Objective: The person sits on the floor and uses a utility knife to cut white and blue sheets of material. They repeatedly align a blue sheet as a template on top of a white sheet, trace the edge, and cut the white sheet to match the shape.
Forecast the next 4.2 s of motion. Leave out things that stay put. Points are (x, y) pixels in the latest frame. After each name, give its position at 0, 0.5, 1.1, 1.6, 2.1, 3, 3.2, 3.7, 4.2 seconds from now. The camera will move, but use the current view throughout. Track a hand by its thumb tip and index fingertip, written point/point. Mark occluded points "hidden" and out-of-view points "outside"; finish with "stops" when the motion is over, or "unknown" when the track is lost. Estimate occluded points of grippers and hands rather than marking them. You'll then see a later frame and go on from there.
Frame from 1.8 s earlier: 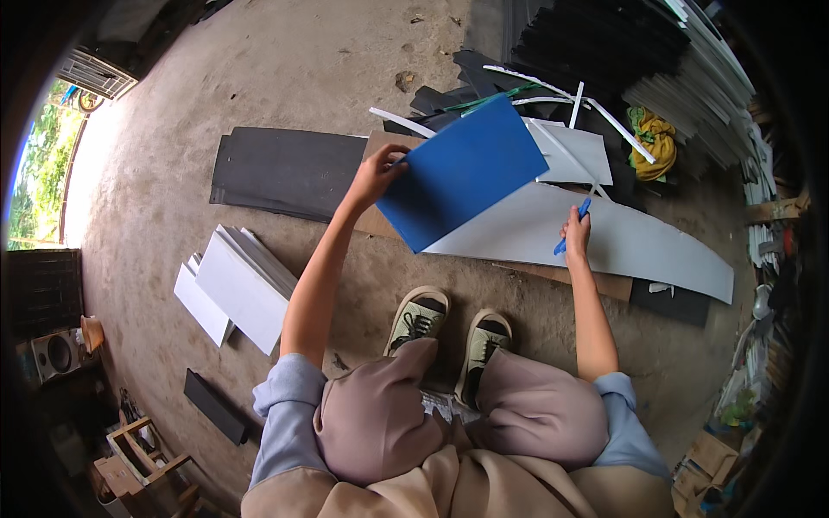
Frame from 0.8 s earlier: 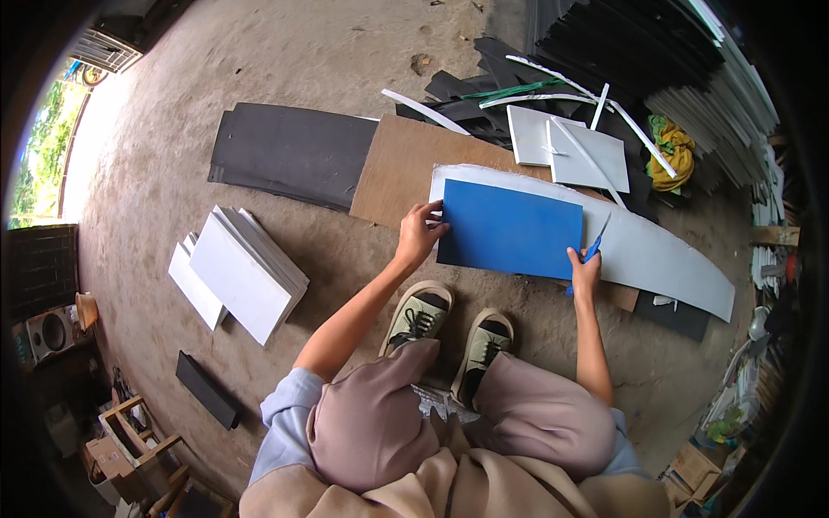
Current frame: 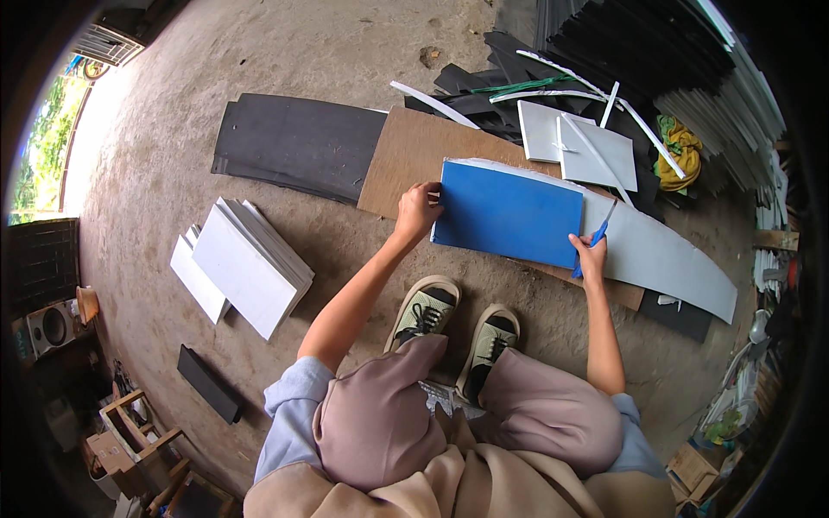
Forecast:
blue rectangular template sheet: (509, 214) (508, 214) (504, 215) (502, 214) (466, 199) (433, 188) stops
blue utility knife: (596, 238) (597, 238) (592, 235) (585, 234) (557, 212) (550, 196) (568, 201) (563, 221) (525, 207)
left hand: (438, 207)/(440, 187) (439, 205)/(438, 184) (430, 206)/(434, 184) (438, 193)/(432, 188) (401, 179)/(390, 175) (371, 183)/(350, 174) (375, 181)/(349, 168) (381, 195)/(360, 169) (476, 212)/(478, 178)
right hand: (571, 234)/(588, 237) (571, 235)/(589, 236) (566, 235)/(583, 234) (562, 234)/(579, 235) (533, 218)/(549, 215) (539, 194)/(543, 196) (562, 199)/(561, 221) (556, 218)/(563, 217) (522, 207)/(527, 210)

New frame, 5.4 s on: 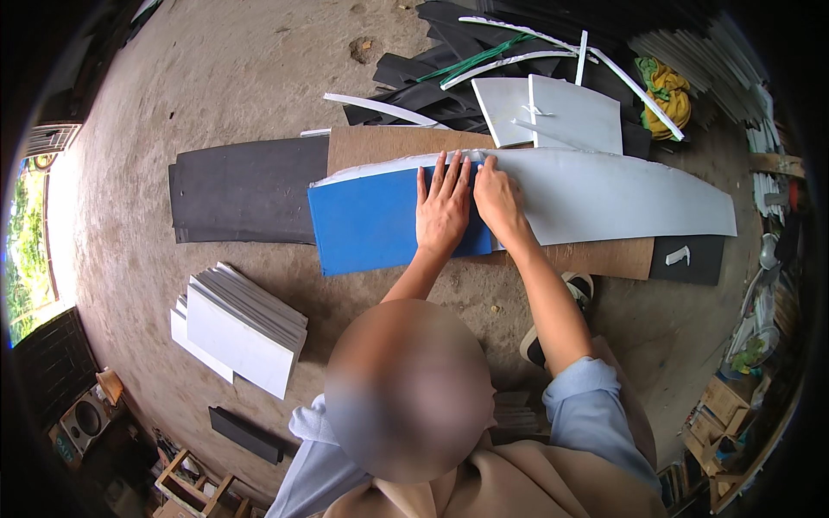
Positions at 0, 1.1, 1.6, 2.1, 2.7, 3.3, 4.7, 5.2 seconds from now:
blue utility knife: (492, 194) (497, 196) (498, 203) (510, 269) (494, 200) (502, 283) (491, 271) (486, 275)
right hand: (481, 169)/(491, 167) (482, 166)/(489, 177) (483, 170)/(484, 180) (496, 236)/(503, 246) (479, 165)/(483, 171) (492, 261)/(498, 266) (485, 261)/(493, 263) (481, 270)/(488, 269)

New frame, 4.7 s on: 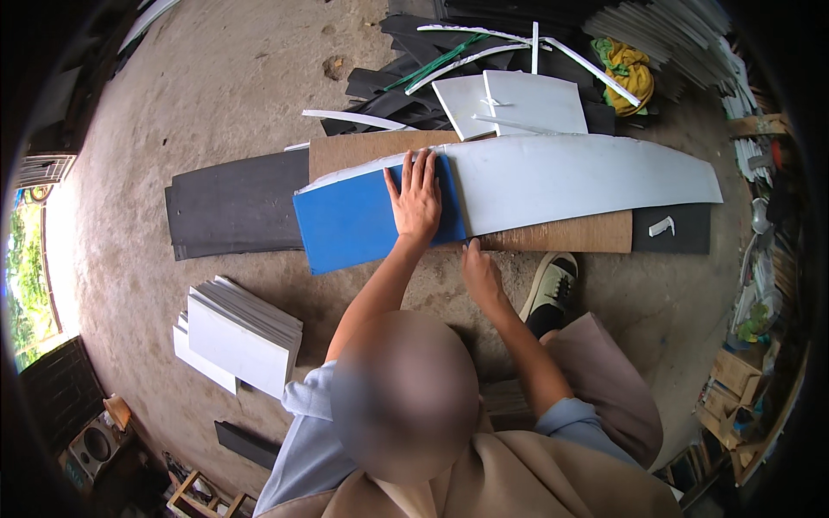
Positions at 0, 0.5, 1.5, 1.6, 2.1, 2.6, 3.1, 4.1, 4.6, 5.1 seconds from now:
blue rectangular template sheet: (377, 214) (377, 214) (254, 157) stops
blue utility knife: (471, 259) (468, 264) (469, 185) (467, 184) (511, 218) (579, 222) (557, 243) (502, 214) (492, 212) (468, 230)
long white foam sheet: (544, 179) (544, 179) (544, 179) (544, 179) (555, 182) (653, 231) (620, 198) (604, 185) (600, 176) (595, 155)
left hand: (435, 181)/(431, 155) (430, 184)/(431, 155) (300, 180)/(305, 152) (301, 180)/(302, 153) (435, 191)/(420, 159) (488, 186)/(478, 120) (465, 192)/(463, 162) (471, 183)/(466, 169) (462, 186)/(463, 172) (464, 193)/(464, 177)
right hand: (464, 250)/(472, 252) (462, 259)/(469, 259) (463, 181)/(470, 186) (461, 181)/(470, 188) (504, 202)/(504, 202) (595, 211)/(594, 177) (549, 236)/(563, 210) (503, 224)/(500, 235) (491, 217)/(493, 228) (467, 234)/(474, 245)

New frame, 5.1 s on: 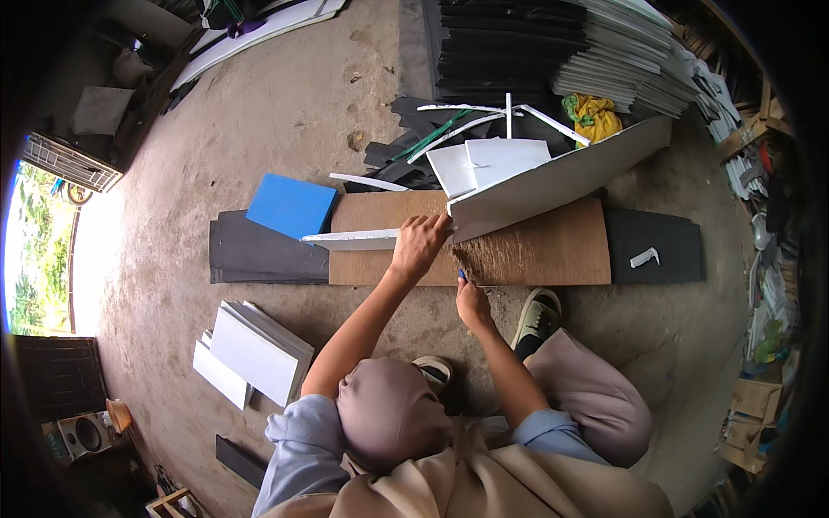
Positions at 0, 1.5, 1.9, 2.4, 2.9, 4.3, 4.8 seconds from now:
blue rectangular template sheet: (290, 206) (290, 206) (290, 206) (290, 206) (290, 206) (290, 206) (274, 203)
blue utility knife: (462, 276) (465, 262) (464, 250) (472, 257) (581, 137) (447, 229) (445, 229)
long white foam sheet: (538, 189) (546, 189) (550, 187) (557, 177) stops
rectangular white foam piece: hidden hidden hidden (336, 247) (402, 214) (383, 245) (386, 245)
left hand: (447, 235)/(446, 222) (447, 228)/(449, 213) (451, 230)/(454, 214) (426, 217)/(420, 206) (352, 178)/(341, 154) (325, 259)/(312, 254) (288, 228)/(285, 228)
right hand: (460, 278)/(469, 289) (460, 259)/(467, 272) (459, 252)/(467, 263) (481, 251)/(486, 265) (556, 148)/(568, 165) (445, 247)/(452, 237) (440, 250)/(448, 236)

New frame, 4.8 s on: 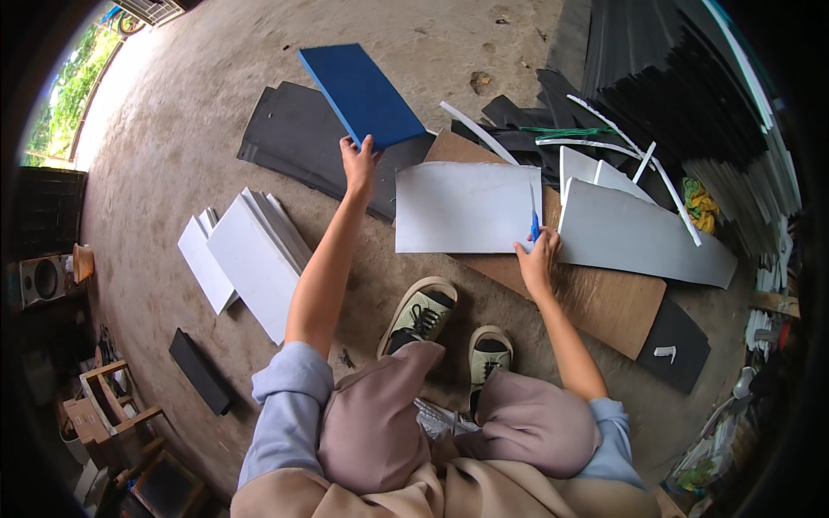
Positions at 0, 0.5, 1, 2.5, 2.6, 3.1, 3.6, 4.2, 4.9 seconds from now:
blue rectangular template sheet: (361, 97) (467, 206) (472, 211) (472, 211) (472, 210) (473, 207) (482, 159) (467, 198) (468, 201)
blue utility knife: (535, 227) (585, 236) (564, 226) (572, 222) (573, 221) (567, 224) (574, 226) (533, 201) (522, 200)
rectangular white foam piece: (468, 208) (501, 247) (475, 166) (471, 167) (471, 166) (475, 161) (458, 195) (506, 192) (509, 195)
left hand: (366, 134)/(359, 132) (378, 161)/(389, 161) (392, 213)/(384, 190) (403, 214)/(399, 190) (404, 214)/(399, 190) (413, 206)/(399, 193) (414, 153)/(419, 142) (439, 204)/(432, 185) (431, 211)/(428, 191)
right hand: (518, 244)/(534, 236) (564, 233)/(569, 234) (548, 235)/(554, 232) (548, 236)/(562, 227) (548, 236)/(562, 228) (544, 237)/(556, 230) (548, 223)/(563, 226) (510, 221)/(522, 212) (502, 223)/(516, 212)

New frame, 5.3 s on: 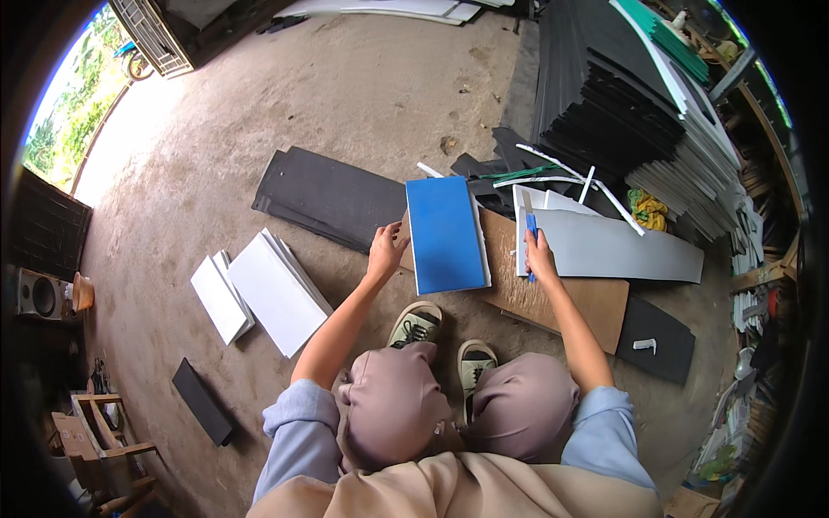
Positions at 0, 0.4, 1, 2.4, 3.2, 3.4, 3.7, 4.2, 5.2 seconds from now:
blue utility knife: (531, 229) (589, 232) (536, 252) (503, 307) (486, 236) (498, 315) (512, 273) (477, 212) (484, 212)
left hand: (409, 239)/(400, 223) (414, 238)/(409, 224) (452, 261)/(445, 222) (460, 266)/(457, 208) (465, 269)/(461, 209) stops
right hand: (528, 230)/(528, 243) (586, 236)/(580, 250) (531, 238)/(532, 241) (491, 284)/(495, 293) (477, 227)/(478, 237) (487, 287)/(491, 294) (499, 258)/(504, 264) (468, 195)/(472, 201) (476, 197)/(482, 200)

